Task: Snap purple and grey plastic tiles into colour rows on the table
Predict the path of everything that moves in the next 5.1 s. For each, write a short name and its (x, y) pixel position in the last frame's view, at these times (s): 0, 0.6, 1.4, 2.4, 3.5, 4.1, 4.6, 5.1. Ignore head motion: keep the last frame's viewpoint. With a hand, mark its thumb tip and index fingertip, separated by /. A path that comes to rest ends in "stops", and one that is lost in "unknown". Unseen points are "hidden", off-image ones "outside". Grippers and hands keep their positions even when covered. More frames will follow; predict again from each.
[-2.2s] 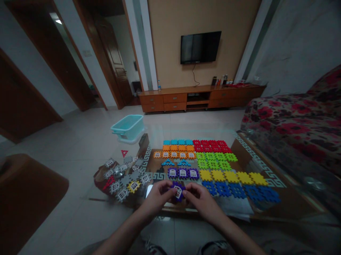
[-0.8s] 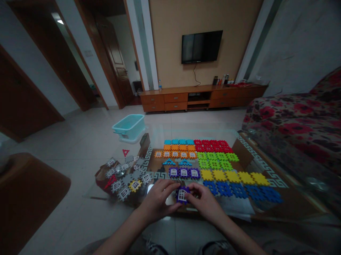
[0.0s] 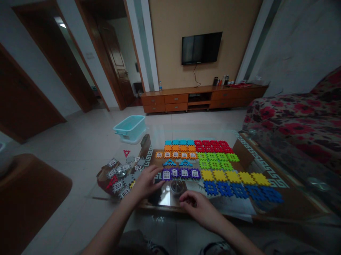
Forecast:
left hand: (164, 181)/(165, 171) (158, 177)/(161, 169) (162, 185)/(168, 178) (162, 186)/(168, 177) (162, 186)/(167, 177) (153, 176)/(156, 166) (138, 175)/(136, 166) (138, 178)/(138, 168)
right hand: (182, 203)/(180, 202) (182, 208)/(178, 208) (182, 209)/(179, 209) (181, 210)/(178, 210) (181, 212)/(179, 211) (182, 212)/(179, 211) (182, 215)/(179, 212) (182, 215)/(179, 212)

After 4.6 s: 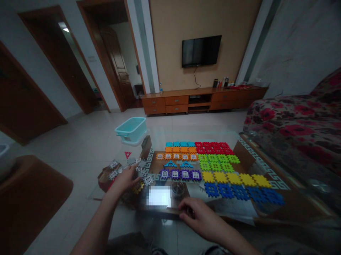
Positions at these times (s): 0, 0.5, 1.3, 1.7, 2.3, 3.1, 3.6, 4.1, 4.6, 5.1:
plain grey tile: hidden (138, 175) (165, 176) (177, 190) (181, 194) (181, 197) (184, 194) (184, 195) (183, 196) (185, 190)
plain grey tile: (130, 181) (130, 181) (130, 181) (130, 181) (130, 181) (130, 181) (129, 180) (129, 180) (132, 175) (166, 179)
left hand: (139, 177)/(138, 167) (139, 179)/(140, 169) (162, 177)/(161, 176) (177, 193)/(178, 189) (181, 198)/(179, 197) (181, 201)/(177, 199) (140, 175)/(141, 170) (132, 183)/(133, 174) (131, 176)/(135, 172) (165, 176)/(165, 177)
right hand: (184, 216)/(180, 214) (183, 217)/(180, 214) (184, 204)/(181, 199) (184, 194)/(183, 194) (185, 191)/(184, 200) (184, 192)/(185, 202) (188, 186)/(191, 197) (187, 187)/(190, 198) (186, 188)/(190, 198) (189, 185)/(191, 195)

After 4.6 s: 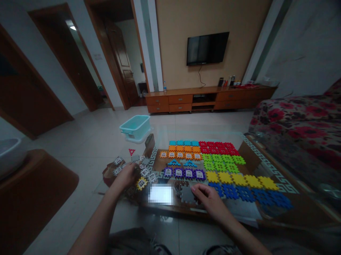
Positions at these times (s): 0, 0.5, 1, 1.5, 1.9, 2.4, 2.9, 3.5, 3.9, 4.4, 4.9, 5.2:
plain grey tile: (136, 172) (170, 177) (184, 190) (188, 193) stops
left hand: (135, 173)/(139, 169) (169, 174)/(169, 175) (182, 186)/(186, 184) (185, 194)/(187, 185) (187, 195)/(187, 184) (184, 191)/(184, 184) (186, 195)/(185, 186) (187, 198)/(186, 188) (187, 195)/(188, 191) (189, 200)/(188, 192) (187, 197)/(187, 190) (186, 196)/(188, 189)
right hand: (191, 186)/(194, 197) (194, 183)/(195, 194) (193, 184)/(191, 192) (192, 185)/(191, 189) (192, 186)/(191, 189) (188, 203)/(186, 182) (191, 203)/(184, 186) (193, 206)/(185, 188) (194, 203)/(188, 187) (194, 205)/(187, 188) (196, 204)/(189, 186) (196, 202)/(189, 185)

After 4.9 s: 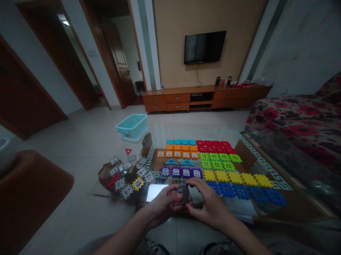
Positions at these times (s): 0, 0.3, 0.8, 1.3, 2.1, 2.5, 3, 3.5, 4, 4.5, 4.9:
plain grey tile: (185, 195) (185, 194) (186, 195) (183, 196) (183, 196) (184, 197) (198, 187) stops
plain grey tile: (184, 195) (184, 194) (184, 195) (182, 196) (182, 197) (183, 198) (197, 189) stops
left hand: (183, 197)/(183, 189) (182, 196)/(185, 189) (182, 197)/(186, 191) (184, 200)/(180, 198) (184, 200)/(179, 200) (186, 201)/(179, 202) (189, 205)/(189, 193) (194, 206)/(198, 190) (194, 206)/(197, 192) (195, 205)/(198, 191) (198, 208)/(199, 189)
right hand: (192, 203)/(185, 186) (193, 202)/(186, 185) (195, 204)/(188, 188) (192, 204)/(186, 190) (189, 206)/(182, 191) (191, 208)/(183, 192) (201, 193)/(198, 181) (202, 194)/(199, 183) (206, 193)/(201, 181) (205, 195)/(203, 194) (206, 193)/(206, 196)

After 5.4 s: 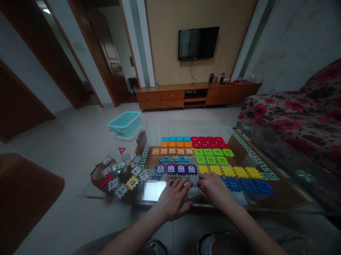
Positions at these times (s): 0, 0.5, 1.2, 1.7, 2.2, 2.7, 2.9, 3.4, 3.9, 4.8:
plain grey tile: (127, 169) (127, 169) (127, 169) (127, 169) (127, 169) (133, 168) (136, 168) (142, 167) (174, 179) (179, 191)
right hand: (201, 186)/(199, 189) (201, 186)/(199, 188) (201, 186)/(200, 187) (202, 187)/(200, 186) (199, 183)/(200, 187) (199, 184)/(200, 189) (199, 183)/(200, 188) (198, 184)/(198, 188) (187, 194)/(184, 188) (185, 195)/(179, 186)

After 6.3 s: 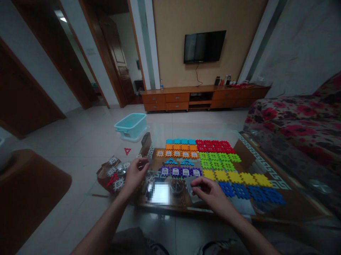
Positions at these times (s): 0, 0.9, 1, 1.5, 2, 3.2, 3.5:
plain grey tile: (190, 186) (190, 186) (190, 186) (190, 182) (183, 189) (186, 193) (186, 194)
plain grey tile: (143, 165) (179, 185) (179, 185) (180, 185) (181, 189) (184, 193) (183, 194)
left hand: (150, 163)/(147, 160) (173, 186)/(177, 185) (173, 187)/(177, 185) (175, 189)/(180, 183) (177, 192)/(182, 184) (181, 193)/(182, 190) (181, 196)/(181, 192)
right hand: (193, 188)/(192, 186) (194, 189)/(193, 188) (194, 189)/(193, 188) (193, 184)/(190, 183) (189, 195)/(182, 189) (190, 200)/(184, 182) (190, 202)/(184, 183)

